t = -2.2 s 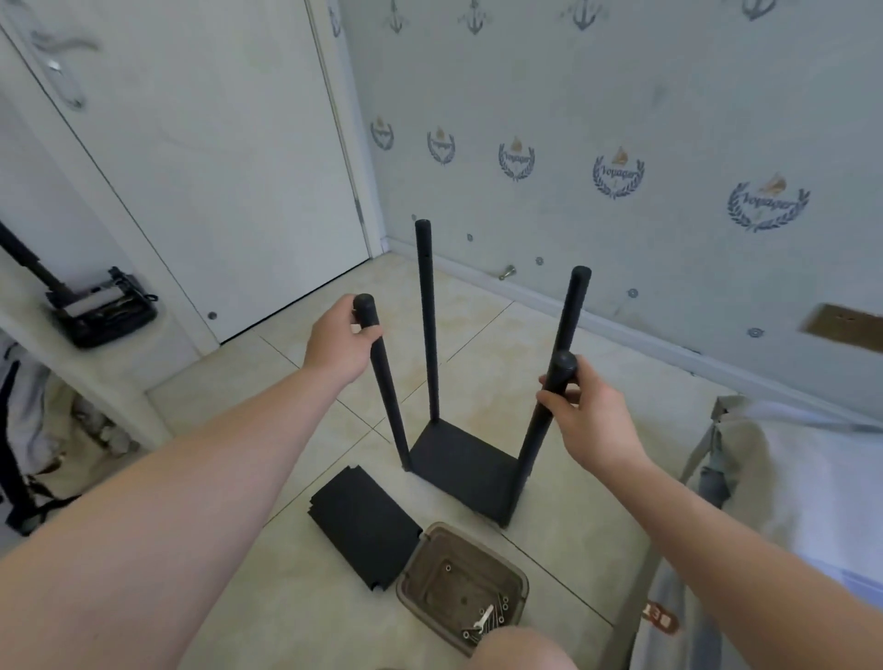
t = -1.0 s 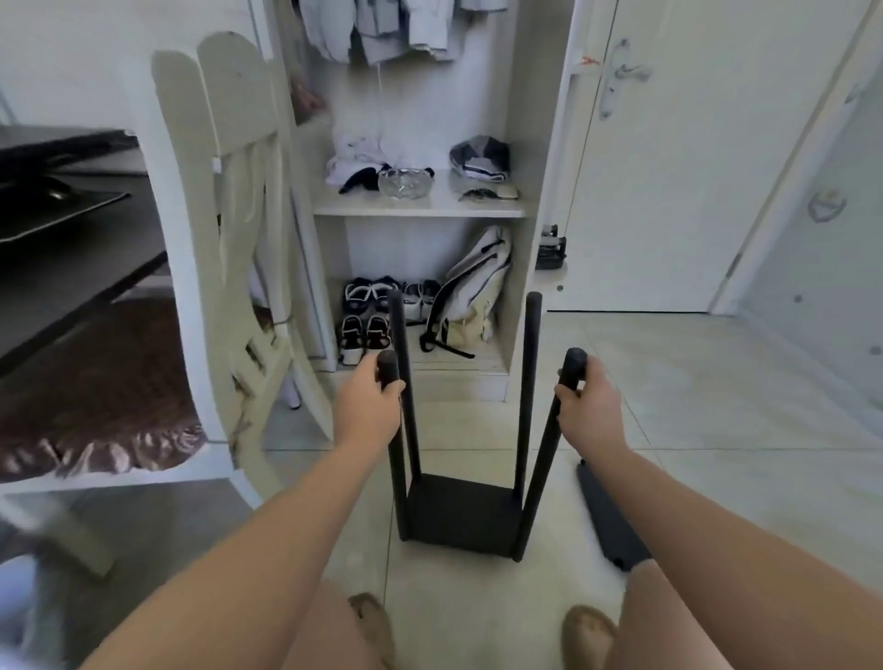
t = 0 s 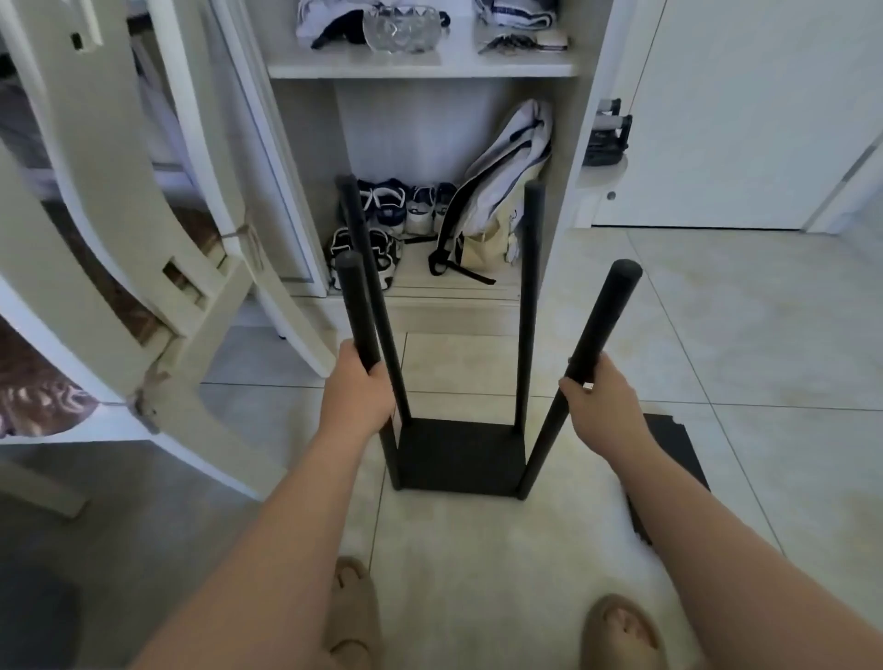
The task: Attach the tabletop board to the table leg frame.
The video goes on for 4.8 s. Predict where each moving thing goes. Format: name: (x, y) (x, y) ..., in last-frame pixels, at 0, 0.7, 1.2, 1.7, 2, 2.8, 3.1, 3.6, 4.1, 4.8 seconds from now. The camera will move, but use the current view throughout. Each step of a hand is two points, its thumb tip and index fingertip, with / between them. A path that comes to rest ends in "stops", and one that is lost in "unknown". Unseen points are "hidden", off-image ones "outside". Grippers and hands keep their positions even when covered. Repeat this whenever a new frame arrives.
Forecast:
black four-legged table frame: (465, 398) (463, 422) (440, 419) stops
black notched tabletop board: (669, 467) (669, 467) (669, 467) (669, 467) (662, 481) (761, 412) outside (830, 19) (587, 113) (535, 145)
left hand: (377, 357)/(369, 338) (402, 389)/(372, 399) (580, 479)/(559, 478) (653, 519)/(618, 510) (662, 524)/(641, 515) (730, 433)/(718, 413) (868, 373)/(875, 346) (541, 47)/outside (331, 102)/(329, 59) (468, 202)/(475, 217)
right hand: (565, 375)/(574, 358) (582, 404)/(600, 370) (697, 526)/(710, 474) (714, 509)/(725, 482) (706, 509)/(715, 512) (816, 450)/(811, 471) outside outside (675, 194)/(711, 233) (560, 205)/(548, 211)

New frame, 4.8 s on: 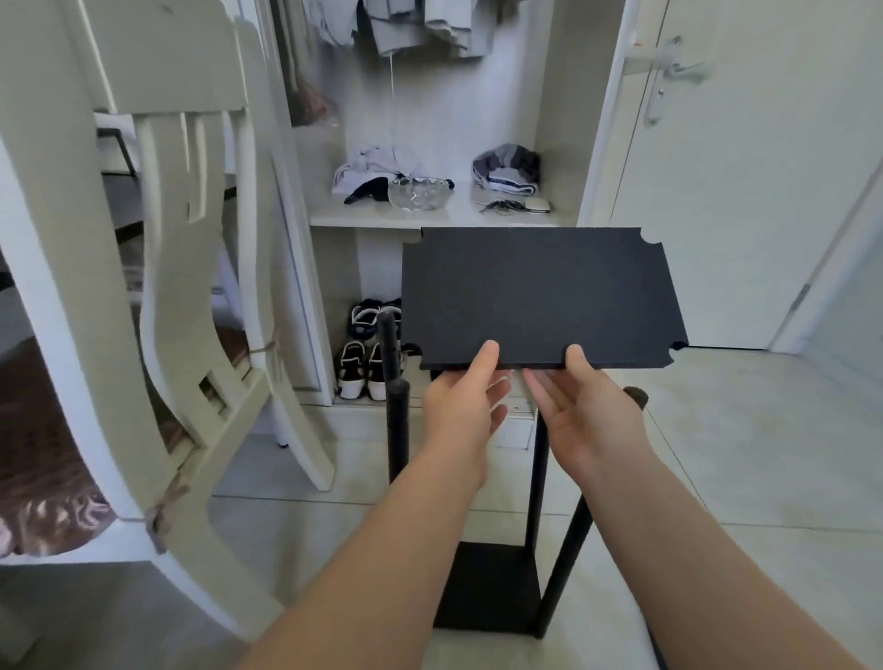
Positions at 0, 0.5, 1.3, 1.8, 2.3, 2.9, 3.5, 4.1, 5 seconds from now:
black four-legged table frame: (504, 532) (504, 532) (504, 532) (504, 532) (504, 532) (504, 532) (504, 532) (480, 547) (476, 550)
black notched tabletop board: (538, 297) (531, 321) (500, 356) (486, 359) (472, 363) (474, 370) (466, 381) (461, 371) (463, 393)
left hand: (492, 345)/(495, 355) (485, 357)/(489, 371) (467, 381)/(468, 396) (449, 389)/(449, 404) (450, 388)/(446, 399) (457, 400)/(458, 397) (417, 395)/(425, 390) (405, 389)/(415, 384) (416, 405)/(421, 398)
right hand: (564, 348)/(555, 351) (565, 355)/(549, 365) (538, 372)/(531, 388) (531, 379)/(525, 390) (531, 390)/(520, 401) (610, 365)/(604, 376) (596, 375)/(609, 357) (548, 395)/(542, 384) (597, 399)/(596, 387)

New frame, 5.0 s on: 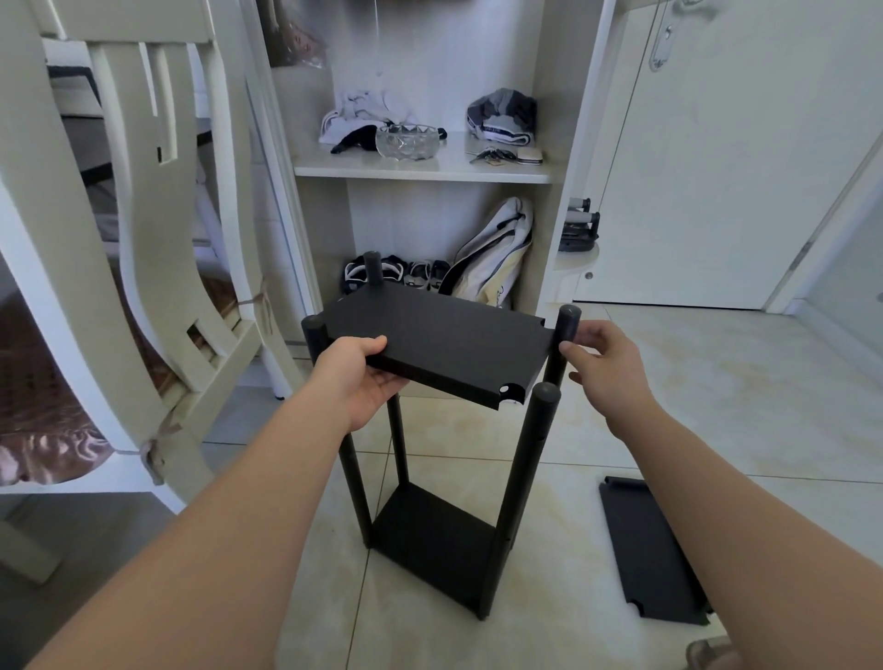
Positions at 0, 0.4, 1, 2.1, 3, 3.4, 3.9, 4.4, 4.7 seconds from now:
black four-legged table frame: (441, 478) (441, 478) (436, 485) (471, 488) stops
black notched tabletop board: (439, 338) (443, 345) (443, 345) (485, 342) (488, 355) (487, 375) (494, 397) (491, 397) (477, 397)
left hand: (390, 347)/(396, 343) (391, 354)/(399, 350) (394, 355)/(402, 351) (460, 359)/(453, 359) (478, 371)/(455, 381) (463, 391)/(460, 396) (451, 423)/(457, 433) (429, 432)/(432, 470) (417, 413)/(418, 435)
right hand: (566, 343)/(565, 332) (571, 347)/(561, 333) (550, 358)/(543, 359) (619, 362)/(617, 352) (561, 381)/(550, 394) (548, 406)/(540, 411) (556, 427)/(548, 431) (555, 430)/(547, 433) (530, 436)/(519, 437)

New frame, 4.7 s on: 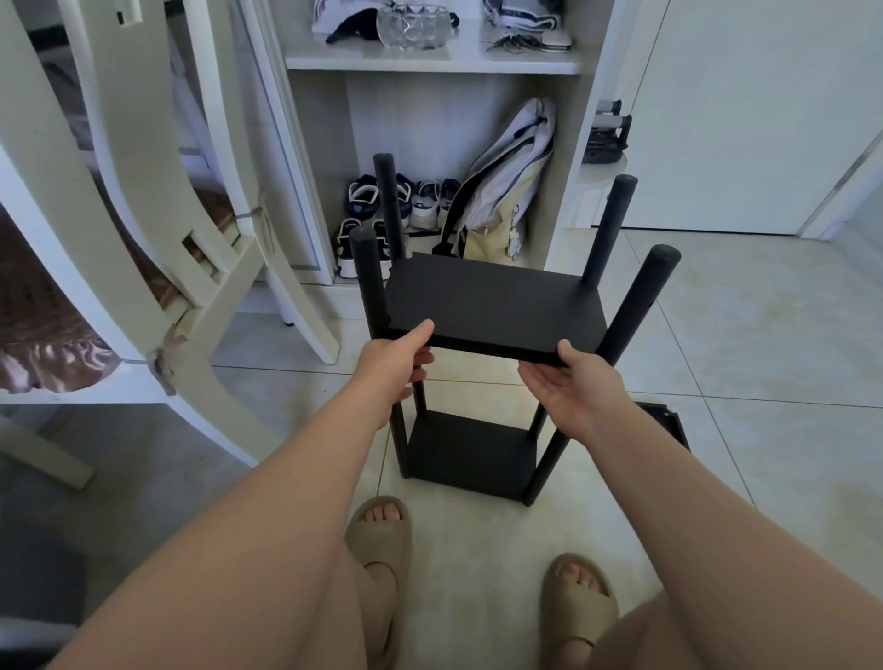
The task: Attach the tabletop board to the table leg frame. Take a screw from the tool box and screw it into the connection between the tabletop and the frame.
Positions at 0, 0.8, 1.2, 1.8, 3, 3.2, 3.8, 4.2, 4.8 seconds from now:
black four-legged table frame: (480, 391) (480, 391) (480, 391) (480, 391) (469, 375) (471, 370) (512, 346) (550, 383) (548, 390)
black notched tabletop board: (493, 305) (486, 333) (488, 351) (488, 362) (488, 357) (491, 350) (524, 364) (546, 417) (553, 401)
left hand: (429, 321)/(430, 345) (440, 361)/(438, 368) (471, 380)/(472, 387) (463, 393)/(463, 400) (418, 363)/(402, 345) (418, 348)/(405, 331) (499, 333)/(488, 302) (537, 383)/(538, 352) (564, 384)/(544, 392)
right hand: (549, 345)/(537, 349) (540, 370)/(530, 377) (538, 389)/(526, 396) (534, 399)/(527, 405) (535, 393)/(525, 400) (537, 387)/(529, 406) (637, 373)/(627, 336) (592, 393)/(588, 363) (618, 421)/(612, 404)

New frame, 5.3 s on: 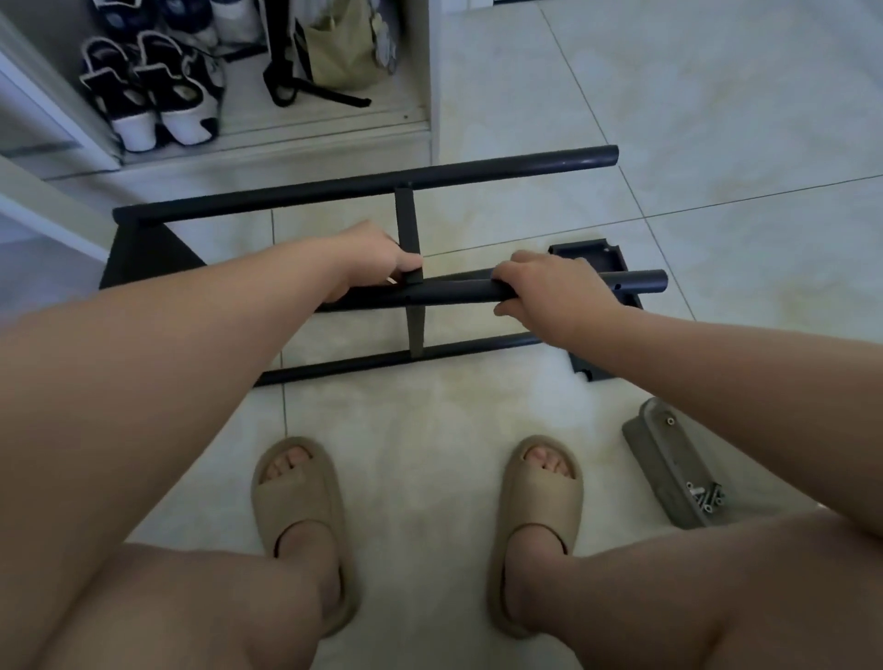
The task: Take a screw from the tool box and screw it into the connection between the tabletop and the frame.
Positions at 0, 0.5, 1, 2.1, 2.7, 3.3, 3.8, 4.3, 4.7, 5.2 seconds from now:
black four-legged table frame: (386, 283) (353, 301) (426, 286) (377, 299) (378, 304) (378, 299) (382, 302) (365, 298) stops
black notched tabletop board: (411, 269) (370, 283) (458, 272) (397, 290) stops
translucent plastic tool box: (690, 467) (690, 467) (690, 467) (690, 467) (690, 467) (690, 467) (690, 467) (690, 467) (690, 467) (714, 460)
left hand: (422, 261)/(410, 276) (375, 288)/(367, 300) (477, 274)/(462, 288) (401, 289)/(393, 300) (402, 298)/(394, 314) (362, 219)/(362, 191) (365, 235)/(356, 198) (556, 312)/(566, 262) (680, 426)/(668, 384) (643, 413)/(638, 411)
right hand: (496, 300)/(498, 287) (452, 329)/(468, 321) (553, 313)/(564, 311) (484, 328)/(494, 323) (481, 321)/(491, 321) (467, 317)/(483, 308) (468, 318)/(488, 304) (671, 360)/(671, 303) (753, 429)/(747, 419) (715, 490)/(696, 485)

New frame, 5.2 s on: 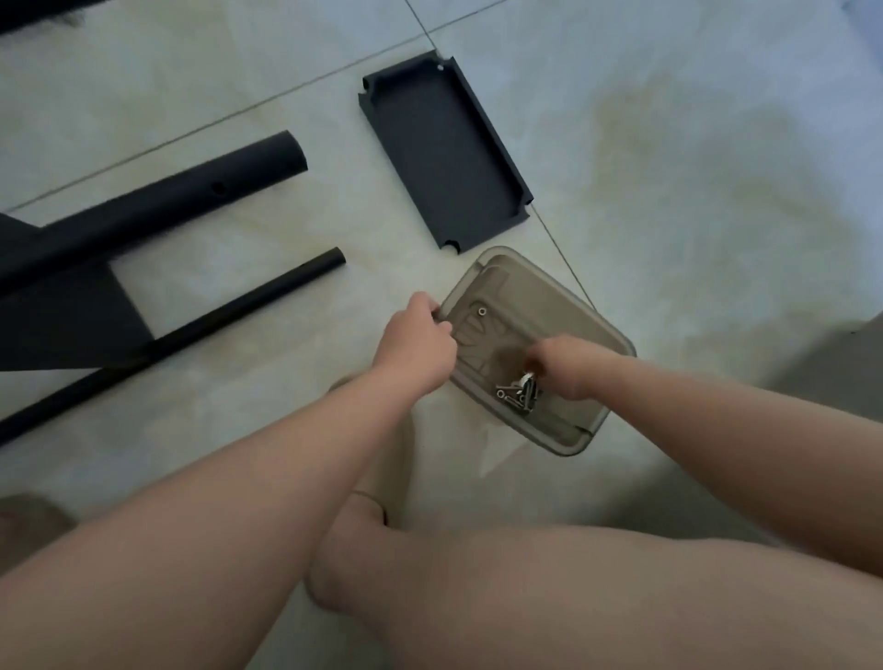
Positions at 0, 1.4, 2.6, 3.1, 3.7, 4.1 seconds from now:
black four-legged table frame: (90, 263) (90, 263) (90, 263) (92, 249) (108, 253) (98, 255)
black notched tabletop board: (62, 307) (62, 307) (62, 307) (62, 307) outside outside
translucent plastic tool box: (531, 351) (528, 352) (485, 354) stops
left hand: (442, 321)/(440, 318) (439, 352)/(431, 351) outside outside outside outside
right hand: (548, 375)/(532, 372) (518, 377)/(508, 375) outside outside outside outside

